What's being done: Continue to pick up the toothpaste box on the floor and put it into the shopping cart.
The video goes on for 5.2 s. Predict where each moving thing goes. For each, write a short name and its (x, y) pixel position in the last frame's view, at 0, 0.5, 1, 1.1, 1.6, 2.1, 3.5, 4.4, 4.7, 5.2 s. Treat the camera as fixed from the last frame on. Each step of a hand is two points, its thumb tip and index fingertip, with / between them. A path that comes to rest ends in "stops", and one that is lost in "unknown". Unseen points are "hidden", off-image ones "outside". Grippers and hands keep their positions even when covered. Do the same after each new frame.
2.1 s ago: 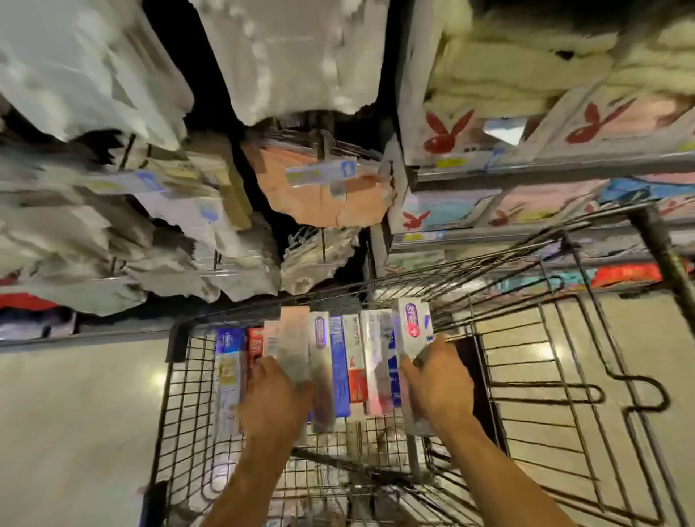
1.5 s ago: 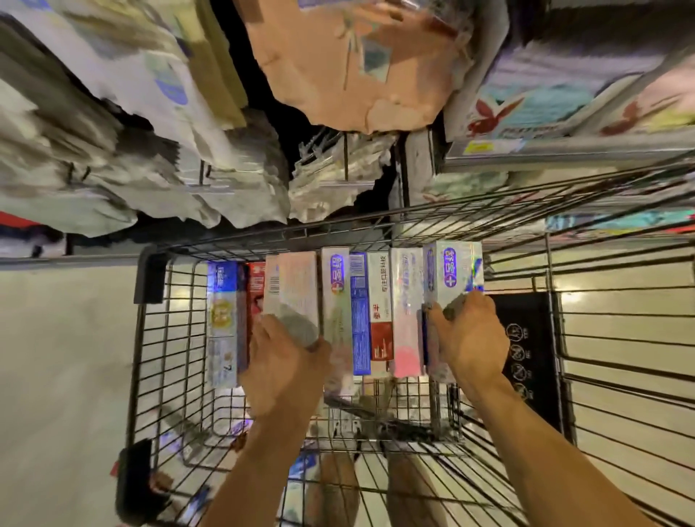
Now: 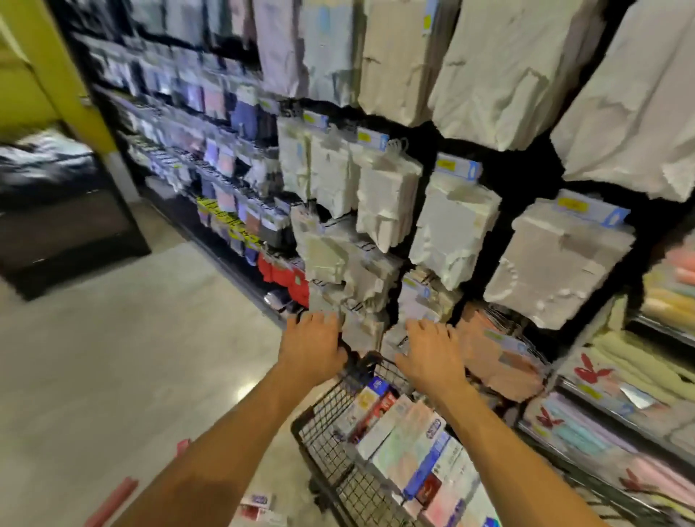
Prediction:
shiny red toothpaste box: hidden outside outside outside outside outside (66, 463) (333, 367) (420, 343) (440, 336)
white toothpaste box with navy end: hidden outside outside outside outside outside (179, 443) (430, 399) (504, 404) (509, 414)
left hand: (340, 347)/(333, 321) (66, 463)/(45, 440) outside outside outside outside (88, 474)/(62, 458) (350, 374)/(329, 352) (431, 362)/(408, 341) (442, 357)/(430, 340)
right hand: (393, 345)/(408, 328) (150, 422)/(173, 389) outside/(172, 506) outside/(191, 508) outside outside (165, 445)/(196, 422) (408, 378)/(435, 377) (485, 382)/(508, 388) (498, 399)/(526, 410)

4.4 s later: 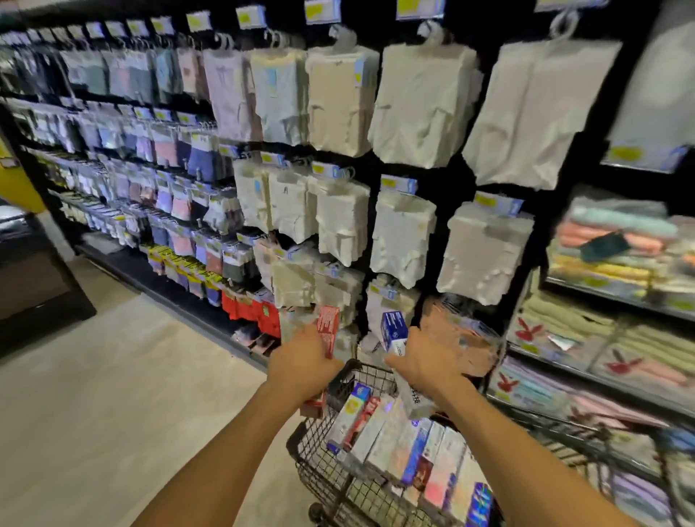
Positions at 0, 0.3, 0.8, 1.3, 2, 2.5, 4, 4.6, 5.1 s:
shiny red toothpaste box: (323, 353) (387, 325) (403, 326) (380, 382) (383, 410) (376, 422) stops
white toothpaste box with navy end: (404, 364) (460, 358) (469, 376) (443, 430) (453, 451) (455, 458) stops
left hand: (337, 359)/(316, 347) (399, 339)/(378, 327) (408, 340)/(395, 329) (383, 393)/(379, 384) (389, 420)/(379, 405) (410, 375)/(407, 366) outside outside outside
right hand: (384, 354)/(405, 350) (443, 345)/(461, 347) (458, 364)/(480, 367) (436, 420)/(450, 428) (443, 447)/(463, 447) (456, 397)/(465, 394) outside/(17, 371) outside outside

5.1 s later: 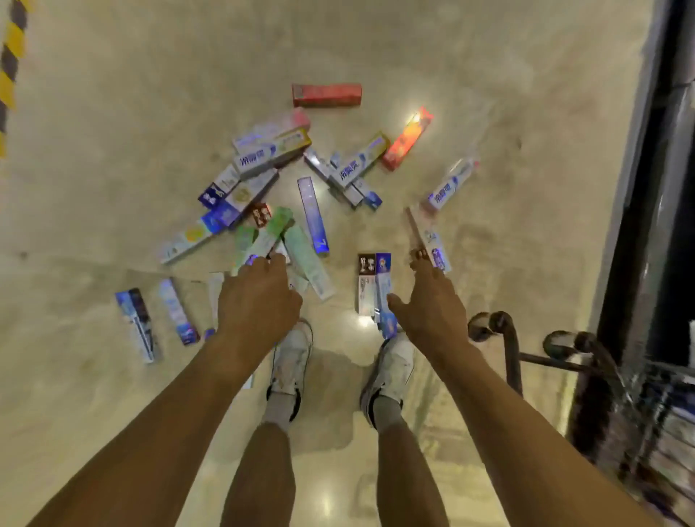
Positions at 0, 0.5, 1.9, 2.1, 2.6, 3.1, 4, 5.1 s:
mint green toothpaste box: (308, 261) (308, 261) (523, 241) hidden hidden hidden outside outside
light blue Crest toothpaste box: (386, 293) (383, 291) outside hidden hidden hidden outside outside
left hand: (289, 304)/(276, 276) (322, 275)/(301, 270) (513, 382)/(400, 208) unknown
right hand: (390, 296)/(411, 270) (378, 304)/(393, 294) outside unknown

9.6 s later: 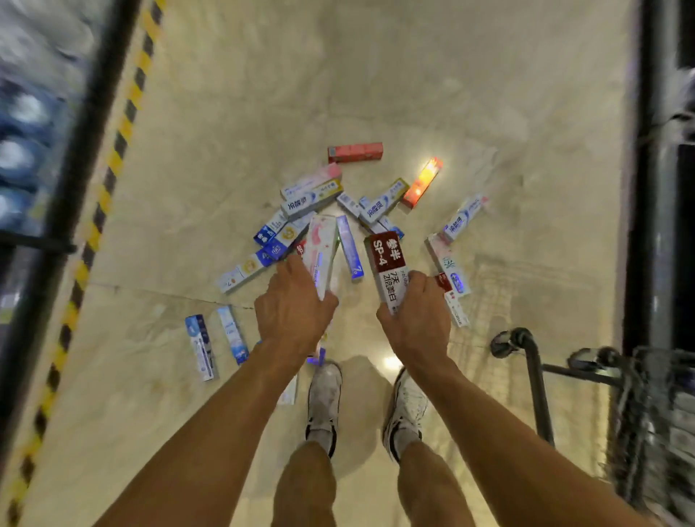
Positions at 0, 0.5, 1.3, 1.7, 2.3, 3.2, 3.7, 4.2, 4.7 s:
pink and white toothpaste box: (318, 266) hidden hidden hidden outside outside hidden hidden hidden
maroon and white SP-4 toothpaste box: (389, 274) hidden hidden hidden outside outside hidden hidden hidden
right hand: (384, 307)/(409, 280) outside unknown

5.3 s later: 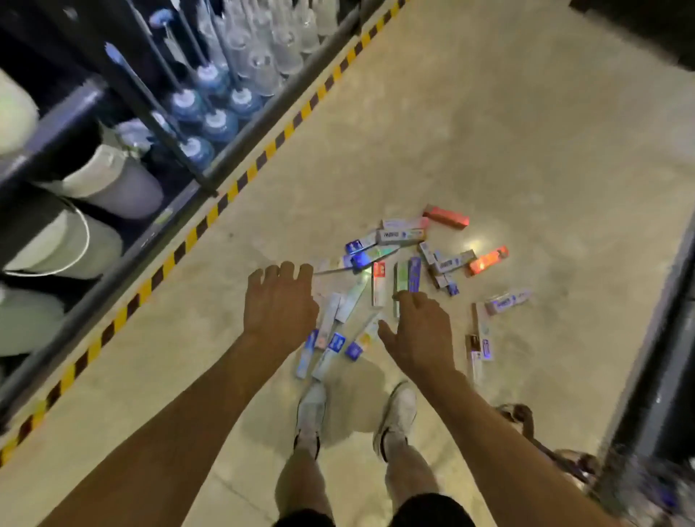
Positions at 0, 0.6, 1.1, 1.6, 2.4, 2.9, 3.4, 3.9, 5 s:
blue and white Crest toothpaste box: (306, 354) (306, 354) (309, 348) (311, 350) outside hidden hidden hidden outside
blue and white SP-4 toothpaste box: (329, 356) (329, 356) (327, 352) (339, 352) (477, 395) outside hidden outside outside
left hand: (300, 311)/(298, 280) (301, 361)/(295, 348) (312, 354)/(303, 342) (314, 352)/(299, 336) (398, 352)/(364, 299) outside outside outside outside
right hand: (379, 327)/(394, 304) (335, 358)/(347, 349) (319, 351)/(339, 350) (334, 359)/(349, 351) (438, 370)/(492, 351) outside outside outside outside

